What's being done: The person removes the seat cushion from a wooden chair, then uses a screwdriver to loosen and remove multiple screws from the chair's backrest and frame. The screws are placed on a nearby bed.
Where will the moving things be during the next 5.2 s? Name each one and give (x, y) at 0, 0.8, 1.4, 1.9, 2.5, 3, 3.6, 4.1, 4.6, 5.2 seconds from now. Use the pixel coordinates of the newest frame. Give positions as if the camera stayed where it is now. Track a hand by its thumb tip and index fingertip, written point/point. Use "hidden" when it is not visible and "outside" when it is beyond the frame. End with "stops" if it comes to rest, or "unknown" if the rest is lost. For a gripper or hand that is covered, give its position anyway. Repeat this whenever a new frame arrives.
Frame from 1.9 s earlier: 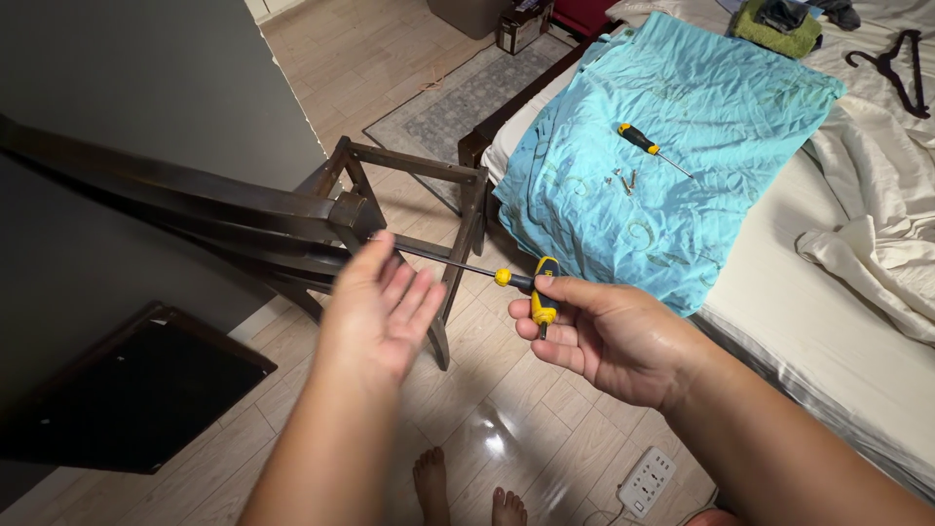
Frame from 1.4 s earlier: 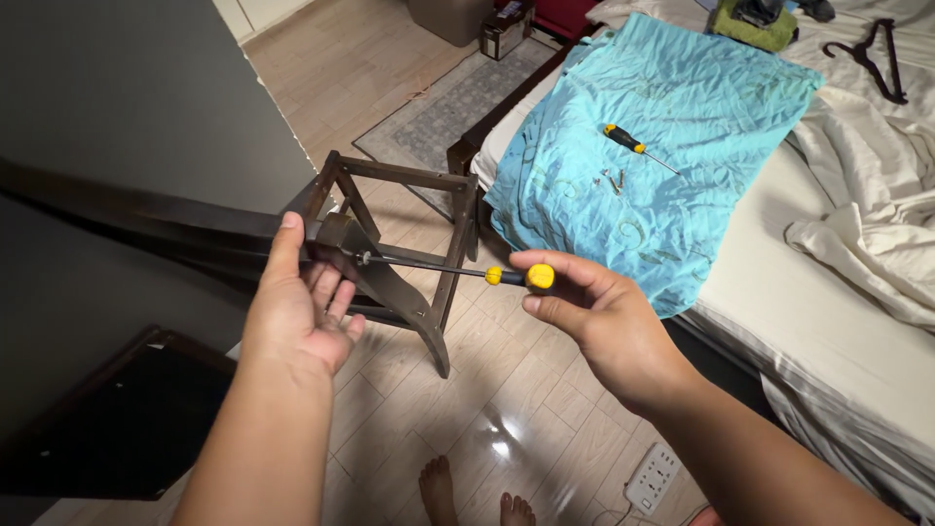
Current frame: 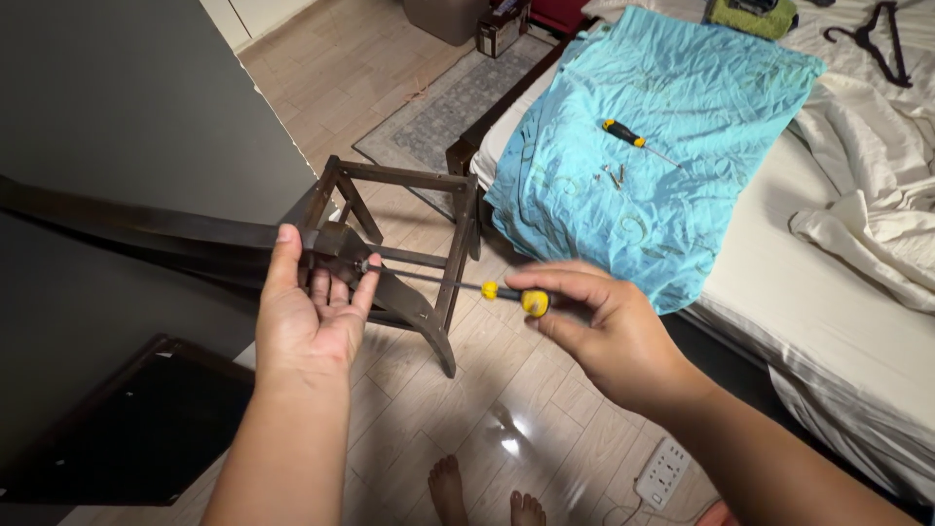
yellow and black T-handle hex driver: (508, 294) (515, 294) (497, 302) (540, 317) (423, 274) (434, 279) (422, 279) (427, 285) (416, 283) (413, 285)
silver hex screw: (361, 266) (370, 264) (370, 262) (372, 264) (375, 266) (383, 268) (382, 273) (387, 274) stops
left hand: (285, 228)/(309, 233) (295, 225)/(320, 230) (296, 224)/(321, 228) (299, 226)/(323, 228) (299, 227)/(322, 226) (308, 233)/(334, 233) (309, 239)/(336, 237) (315, 242)/(344, 241) stops
right hand: (533, 323)/(515, 284) (520, 299)/(515, 243) (475, 316)/(455, 274) (444, 280)/(447, 298) (483, 292)/(480, 294) (459, 300)/(475, 286) (441, 287)/(446, 293) (441, 304)/(459, 296) (430, 295)/(445, 294) (421, 287)/(428, 312)

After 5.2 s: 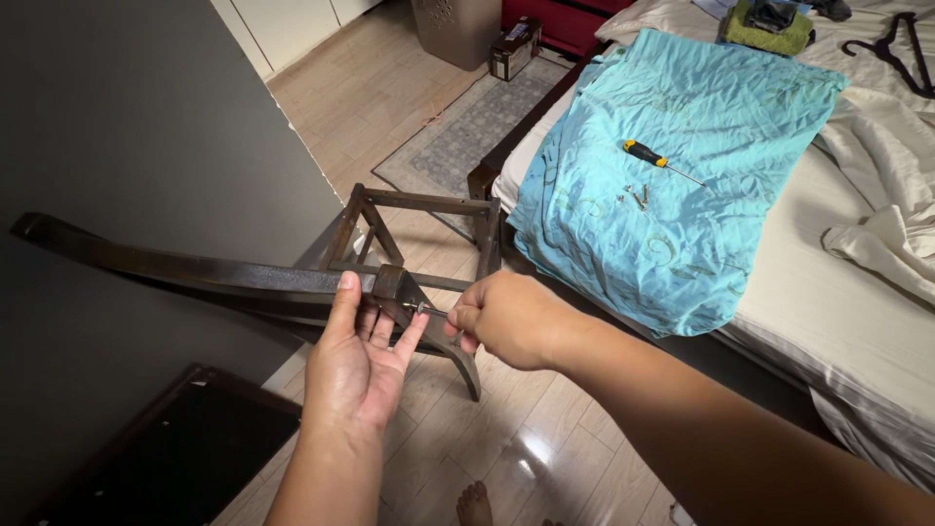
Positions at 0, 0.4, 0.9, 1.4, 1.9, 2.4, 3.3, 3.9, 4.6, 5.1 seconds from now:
yellow and black T-handle hex driver: (440, 313) (601, 319) (438, 311) (607, 341) (611, 328) (606, 321) (622, 342) (580, 333) (578, 336) (510, 420)
right hand: (448, 315)/(455, 340) (456, 326)/(470, 321) (442, 310)/(447, 334) (446, 324)/(459, 318) (444, 319)/(456, 327) (442, 313)/(444, 321) (434, 295)/(450, 305) (430, 319)/(447, 304) (430, 320)/(447, 311) (439, 300)/(439, 306)

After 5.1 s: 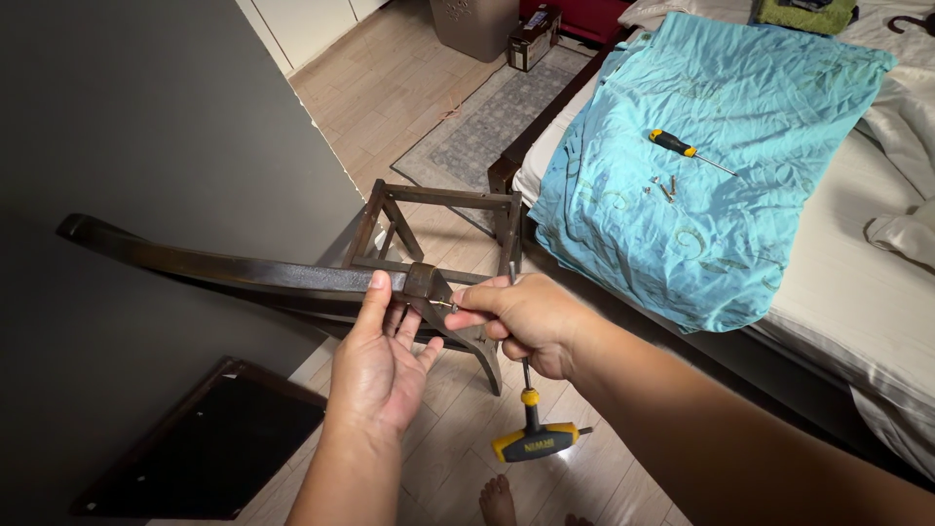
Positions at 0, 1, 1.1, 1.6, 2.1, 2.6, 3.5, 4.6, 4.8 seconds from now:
yellow and black T-handle hex driver: (532, 416) (590, 336) (532, 401) (581, 304) (524, 419) (534, 414) (531, 431) (582, 325) (584, 349)
right hand: (458, 296)/(458, 302) (455, 320)/(463, 311) (451, 299)/(454, 293) (462, 326)/(464, 320) (457, 301)/(454, 309) (462, 301)/(464, 301) (464, 304)/(462, 310) (453, 315)/(466, 306) (462, 327)/(479, 309)

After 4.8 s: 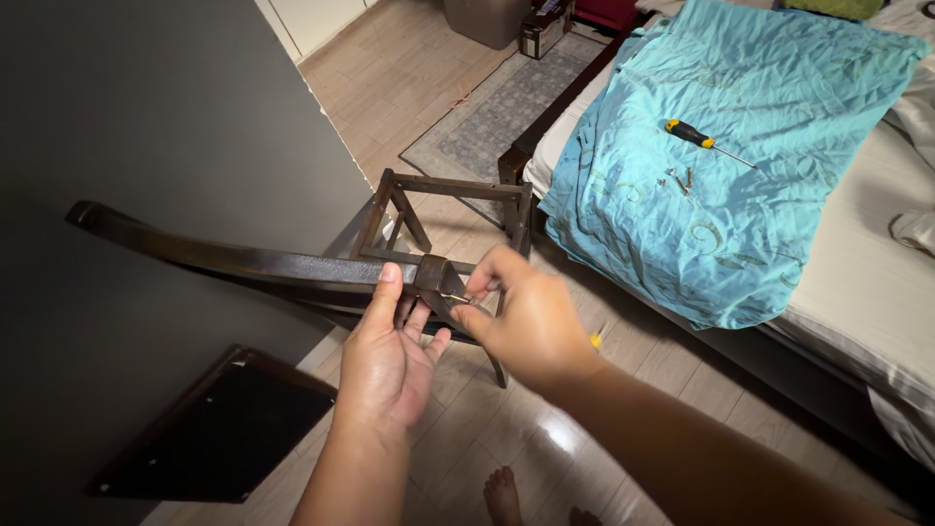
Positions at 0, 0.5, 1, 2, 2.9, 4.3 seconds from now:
yellow and black T-handle hex driver: (595, 342) (525, 419) (550, 395) (524, 423) (568, 384) (568, 389)
right hand: (470, 319)/(487, 301) (471, 294)/(469, 301) (452, 305)/(464, 287) (471, 289)/(464, 298) (462, 301)/(471, 295) (463, 309)/(475, 300)

